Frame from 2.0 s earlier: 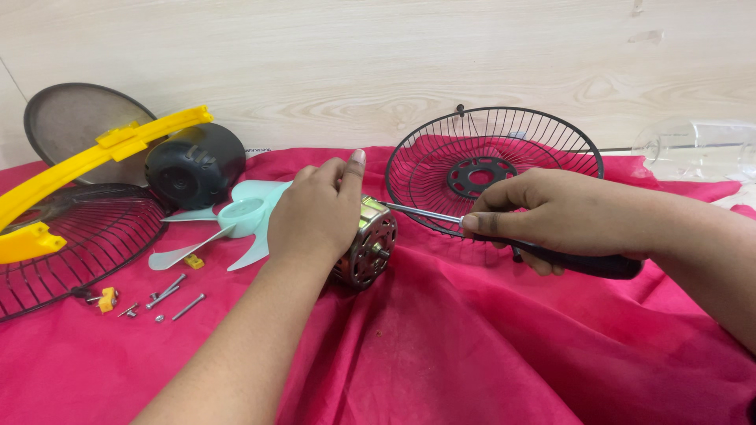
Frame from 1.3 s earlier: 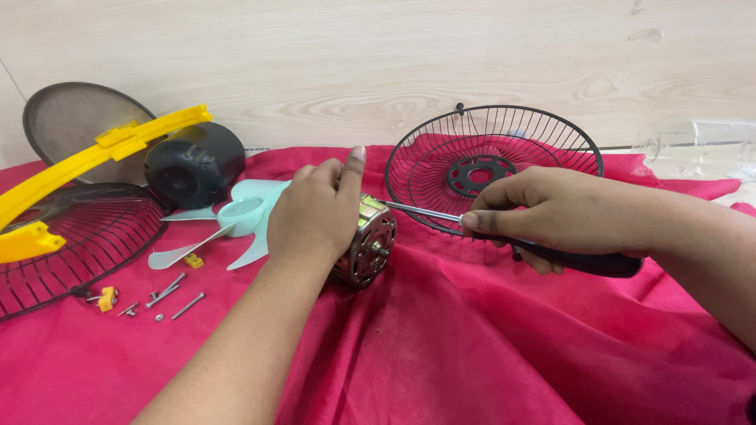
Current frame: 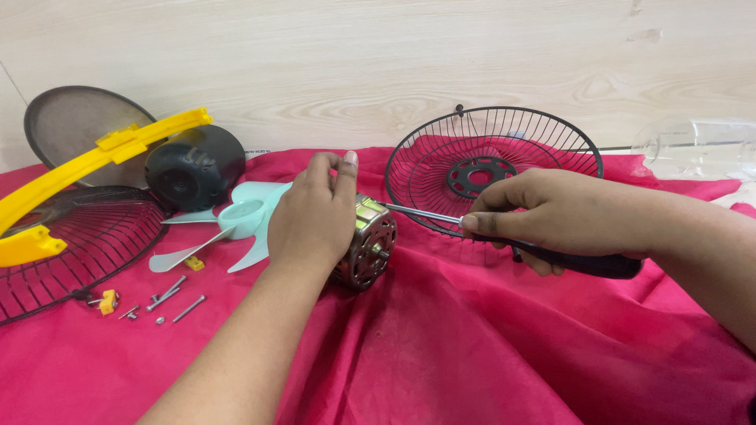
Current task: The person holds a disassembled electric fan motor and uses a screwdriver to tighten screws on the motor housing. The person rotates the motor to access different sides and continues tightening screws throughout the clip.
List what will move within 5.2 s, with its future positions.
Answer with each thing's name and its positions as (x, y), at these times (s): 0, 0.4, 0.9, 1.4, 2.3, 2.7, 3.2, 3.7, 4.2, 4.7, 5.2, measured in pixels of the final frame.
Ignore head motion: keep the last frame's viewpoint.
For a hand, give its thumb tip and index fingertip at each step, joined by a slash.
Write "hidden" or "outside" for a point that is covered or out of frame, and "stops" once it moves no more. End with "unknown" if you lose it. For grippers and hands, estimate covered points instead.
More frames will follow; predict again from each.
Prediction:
metal fan motor: (365, 246) (365, 245) (365, 245) (365, 245) (364, 245) (363, 247) (364, 244) (352, 251) (346, 251) (328, 235) (307, 244)
black-handled screwdriver: (520, 240) (520, 241) (510, 233) (512, 232) (509, 238) (511, 245) (513, 225) (495, 244) (488, 272) (487, 278) (485, 286)
left hand: (351, 157)/(340, 183) (350, 159)/(342, 187) (353, 156)/(356, 192) (354, 155)/(355, 191) (358, 158)/(346, 184) (359, 162)/(348, 192) (383, 178)/(347, 195) (389, 238)/(347, 192) (381, 260)/(345, 204) (376, 229)/(321, 189) (356, 264)/(322, 187)
right hand: (457, 222)/(476, 242) (457, 222)/(476, 241) (474, 259)/(488, 219) (478, 248)/(491, 223) (477, 273)/(482, 230) (464, 239)/(468, 240) (498, 196)/(475, 236) (496, 269)/(465, 217) (491, 288)/(438, 249) (378, 265)/(369, 209) (374, 274)/(370, 181)

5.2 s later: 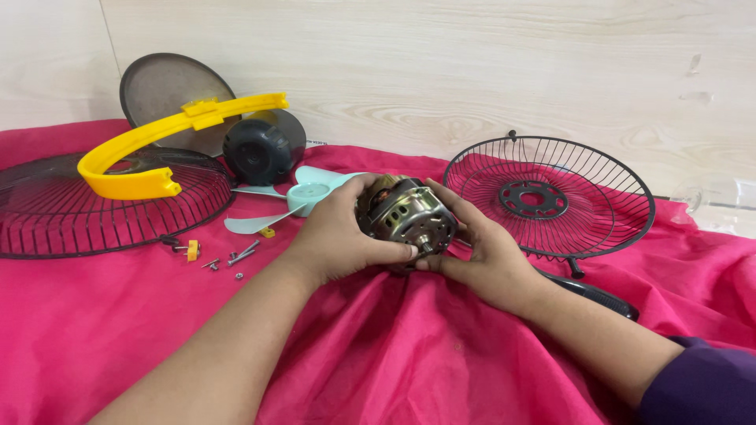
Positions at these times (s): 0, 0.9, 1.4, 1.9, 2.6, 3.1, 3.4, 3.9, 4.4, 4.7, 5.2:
metal fan motor: (408, 220) (391, 238) stops
left hand: (409, 253)/(383, 179) (340, 260)/(326, 214) (287, 241)/(279, 238) (354, 214)/(346, 202) (362, 233)/(351, 222) (359, 228)/(351, 217) (354, 220)/(338, 195) (349, 217)/(340, 201) (338, 217)/(332, 199) (241, 230)/(246, 220) (222, 259)/(223, 250)
right hand: (421, 266)/(431, 181) (436, 262)/(432, 187) (427, 265)/(413, 203) (425, 259)/(415, 203) (422, 257)/(414, 200) (421, 258)/(411, 201) stops

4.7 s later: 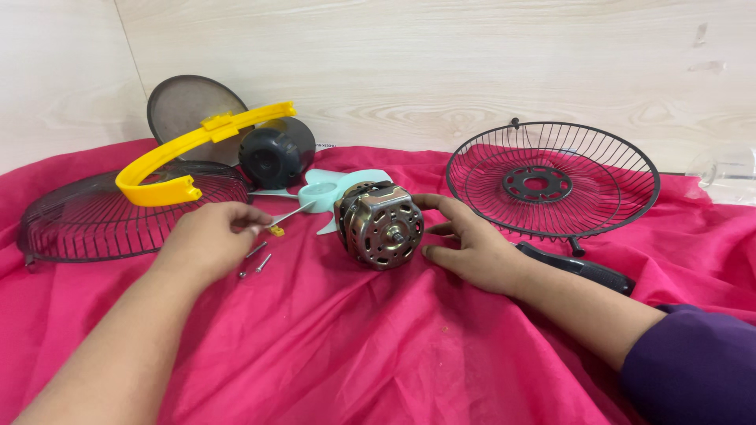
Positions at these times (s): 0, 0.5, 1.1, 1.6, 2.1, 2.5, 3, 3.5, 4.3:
black-handled screwdriver: (545, 257) (545, 257) (545, 257) (545, 257) (547, 263) (549, 267) (546, 266) (459, 231) (484, 213)
left hand: (258, 231)/(263, 222) (242, 259)/(243, 251) (252, 277)/(250, 264) (270, 258)/(268, 245) (325, 206)/(318, 195) (331, 199)/(324, 191) (342, 201)/(337, 192) (342, 204)/(340, 193) (366, 208)/(362, 194)
right hand: (426, 253)/(414, 199) (426, 252)/(412, 198) (423, 253)/(409, 199) (425, 252)/(408, 199) (442, 236)/(423, 201) (505, 262)/(506, 245) (552, 278)/(535, 245) (416, 241)/(434, 227) (468, 229)/(469, 202)

